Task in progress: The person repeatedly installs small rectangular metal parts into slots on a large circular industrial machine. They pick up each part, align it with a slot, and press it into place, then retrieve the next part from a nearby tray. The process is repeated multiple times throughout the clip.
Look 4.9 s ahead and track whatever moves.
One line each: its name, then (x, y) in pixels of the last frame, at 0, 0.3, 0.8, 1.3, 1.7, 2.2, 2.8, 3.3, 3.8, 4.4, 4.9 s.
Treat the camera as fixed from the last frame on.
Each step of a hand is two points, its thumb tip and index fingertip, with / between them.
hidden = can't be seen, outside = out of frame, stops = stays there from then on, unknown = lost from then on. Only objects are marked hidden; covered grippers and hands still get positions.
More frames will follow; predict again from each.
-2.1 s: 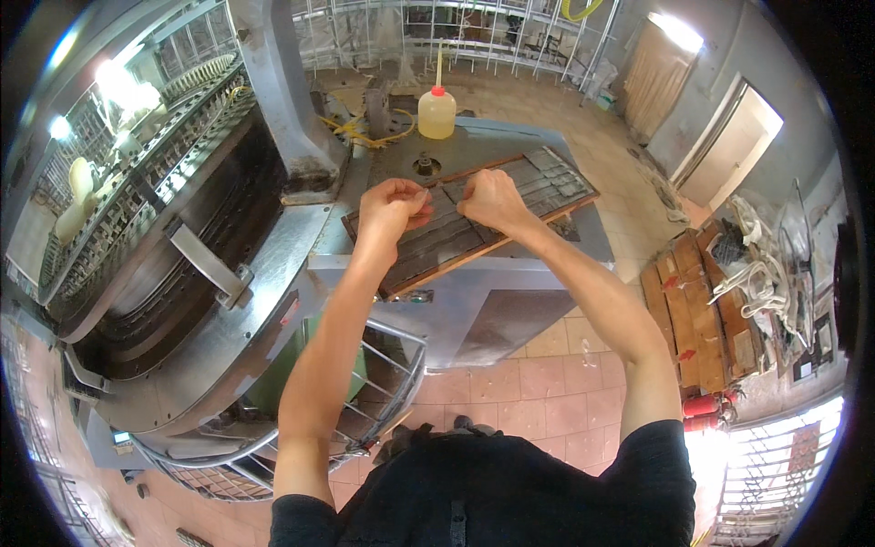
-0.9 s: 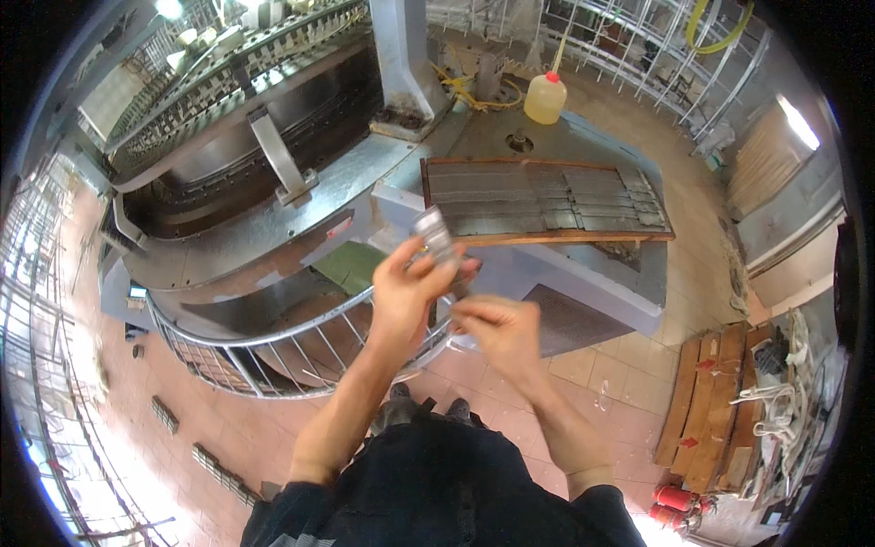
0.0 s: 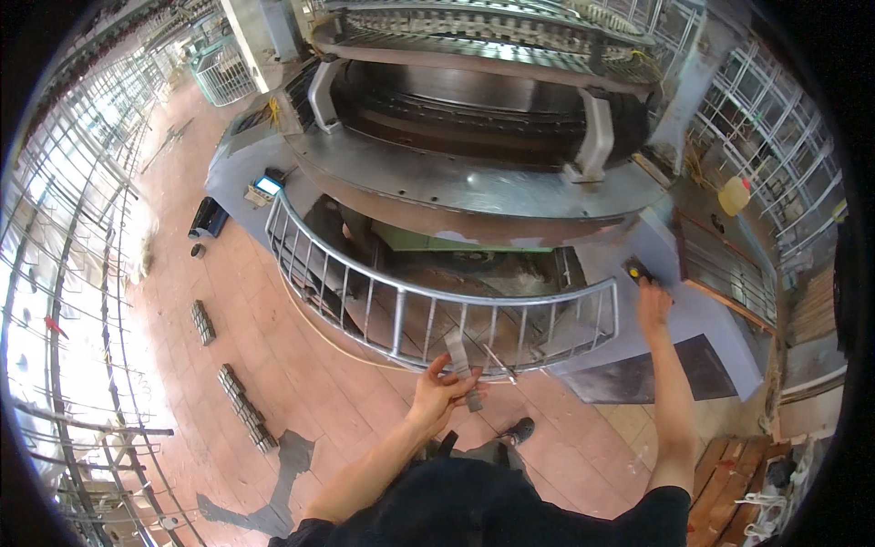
bundle of metal knitting needles: (462, 369) (403, 391) (422, 416) (431, 429) (426, 429) (431, 424) (388, 381) (349, 359) (290, 335) (278, 249) (302, 247)
air blow gun with hose: (500, 365) (500, 365) (500, 365) (500, 365) (500, 365) (500, 365) (503, 370) (508, 370) (365, 185) (258, 331) (264, 341)
left hand: (470, 377)/(461, 353) (408, 401)/(404, 377) (426, 423)/(422, 404) (436, 437)/(431, 416) (431, 437)/(425, 416) (436, 431)/(431, 411) (394, 391)/(392, 375) (358, 369)/(351, 350) (295, 343)/(291, 322) (283, 262)/(278, 234) (309, 261)/(309, 240)
right hand: (646, 291)/(644, 283) (650, 288)/(650, 283) (653, 288)/(651, 284) (650, 284)/(649, 280) (649, 283)/(648, 279) (645, 281)/(646, 280) (500, 379)/(516, 367) (509, 368)/(520, 360) (413, 191)/(428, 210) (303, 352)/(318, 345) (318, 344)/(331, 339)

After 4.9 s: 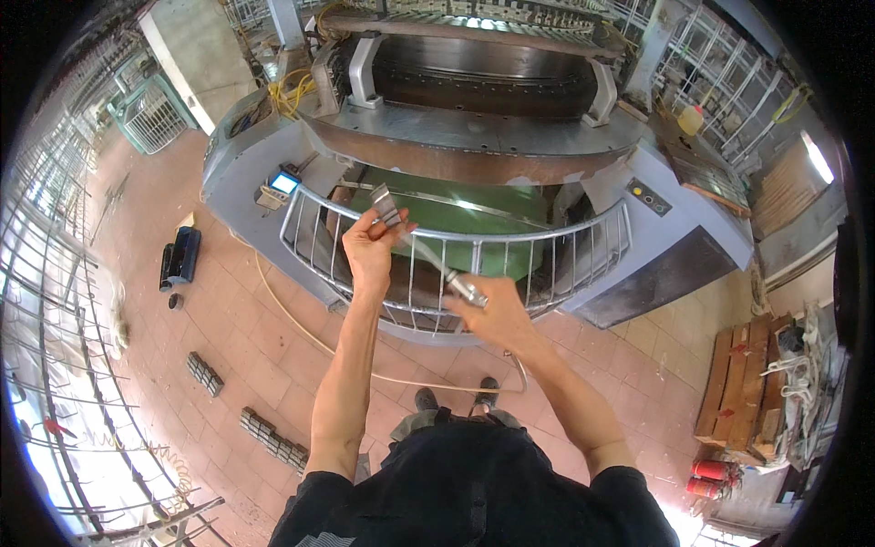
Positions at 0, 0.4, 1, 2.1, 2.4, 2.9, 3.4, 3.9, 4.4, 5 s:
bundle of metal knitting needles: (390, 216) (369, 205) (422, 215) (438, 203) (436, 222) (439, 238) (444, 233) (445, 226) (447, 223) (444, 211)
air blow gun with hose: (459, 286) (460, 284) (512, 300) hidden hidden hidden hidden hidden hidden hidden
left hand: (403, 228)/(396, 207) (379, 209)/(367, 194) (432, 225)/(429, 209) (441, 203)/(448, 195) (433, 233)/(445, 219) (437, 245)/(451, 234) (437, 245)/(450, 233) (438, 241)/(451, 227) (450, 221)/(457, 219) (450, 216)/(458, 206)
right hand: (454, 298)/(460, 293) (451, 299)/(457, 290) (512, 305)/(517, 293) (437, 183)/(433, 187) (443, 194)/(440, 202) (446, 205)/(448, 212) (459, 209)/(455, 217) (455, 206)/(452, 217) (448, 201)/(446, 207) (451, 184)/(447, 192)

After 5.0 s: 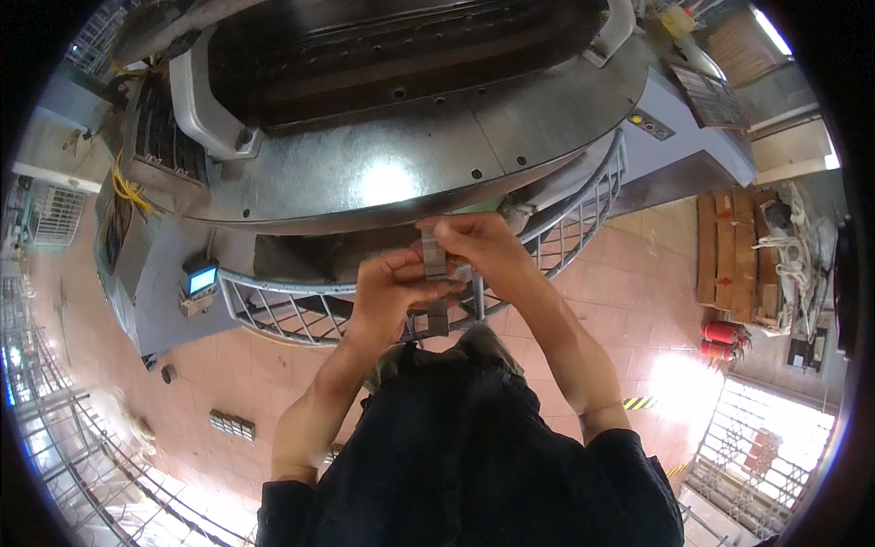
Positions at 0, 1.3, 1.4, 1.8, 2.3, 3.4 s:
bundle of metal knitting needles: (435, 279) (640, 329) (640, 331) (640, 330) (631, 309) (547, 223)
left hand: (448, 286)/(449, 258) (647, 333)/(643, 319) (649, 335)/(645, 321) (646, 336)/(644, 321) (638, 319)/(634, 298) (561, 230)/(549, 202)
right hand: (429, 232)/(425, 239) (641, 302)/(629, 295) (641, 302)/(630, 295) (643, 303)/(632, 298) (673, 259)/(630, 257) (565, 267)/(560, 264)

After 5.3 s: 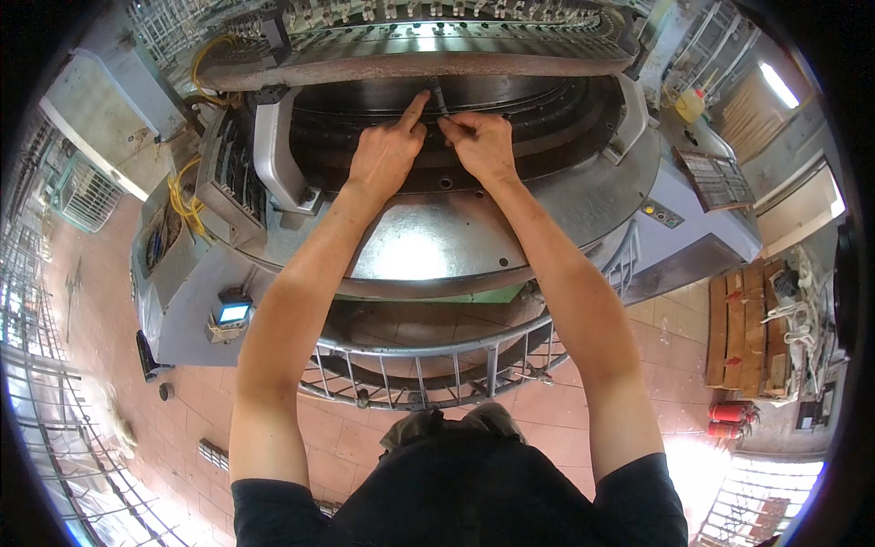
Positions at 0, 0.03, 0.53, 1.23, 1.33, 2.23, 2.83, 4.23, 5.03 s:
left hand: (400, 144)/(410, 135) (400, 143)/(410, 135) (404, 140)/(410, 134) (403, 139)/(409, 136) (404, 141)/(405, 142) (407, 139)/(410, 137) (407, 140)/(411, 138) (391, 129)/(434, 96) (399, 135)/(409, 120)
right hand: (443, 122)/(445, 122) (443, 122)/(445, 122) (443, 122)/(446, 123) (443, 123)/(446, 123) (443, 122)/(445, 122) (445, 121)/(448, 122) (440, 117)/(444, 118) (442, 133)/(446, 131) (431, 87)/(439, 97)

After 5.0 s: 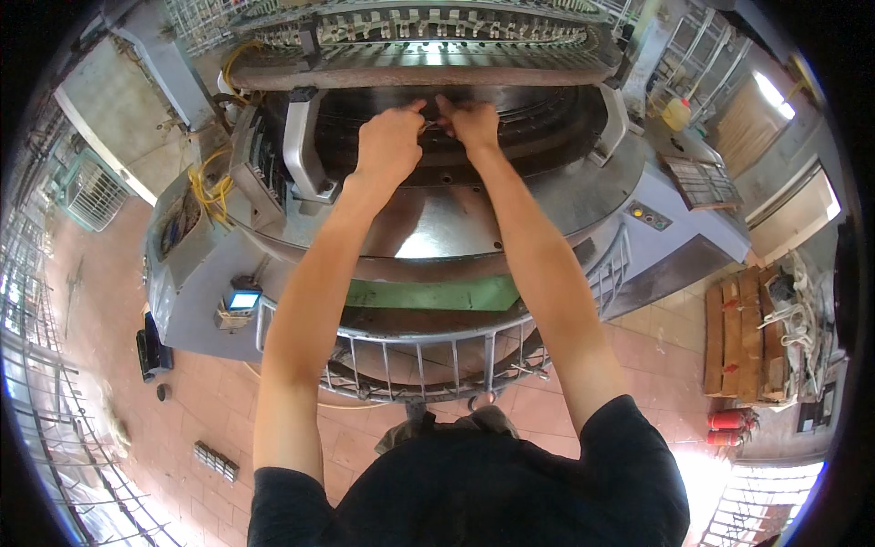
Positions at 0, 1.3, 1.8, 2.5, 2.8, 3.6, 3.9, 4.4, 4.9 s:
left hand: (407, 139)/(415, 127) (429, 123)/(436, 112) (428, 144)/(439, 135) (423, 149)/(434, 140) (424, 150)/(434, 141) (429, 146)/(435, 145) (426, 148)/(437, 141) (426, 149)/(440, 140) (421, 139)/(446, 113)
right hand: (435, 98)/(442, 108) (460, 129)/(461, 135) (457, 128)/(459, 134) (458, 128)/(461, 132) (458, 129)/(459, 130) (460, 130)/(460, 130) (459, 127)/(462, 131) (460, 127)/(462, 131) (453, 130)/(454, 133)

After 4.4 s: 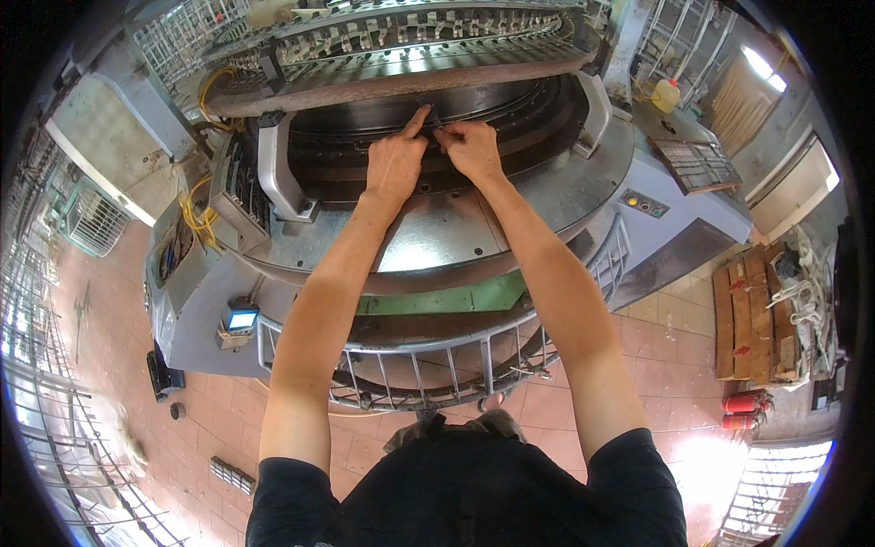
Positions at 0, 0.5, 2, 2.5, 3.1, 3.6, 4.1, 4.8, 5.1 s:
bundle of metal knitting needles: hidden hidden hidden hidden (385, 129) (393, 159) stops
small batch of metal needles: (435, 119) (429, 125) (434, 141) (420, 104) hidden hidden hidden hidden hidden
left hand: (405, 157)/(419, 147) (399, 147)/(422, 119) (389, 143)/(434, 111) (384, 126)/(399, 115) (393, 135)/(396, 122) (388, 144)/(389, 135) stops
right hand: (437, 131)/(441, 135) (430, 135)/(433, 138) (435, 157)/(440, 159) (420, 110)/(429, 109) (423, 109)/(443, 119) (427, 96)/(418, 96) (434, 122)/(435, 117) (433, 123)/(436, 121) (434, 124)/(439, 123)

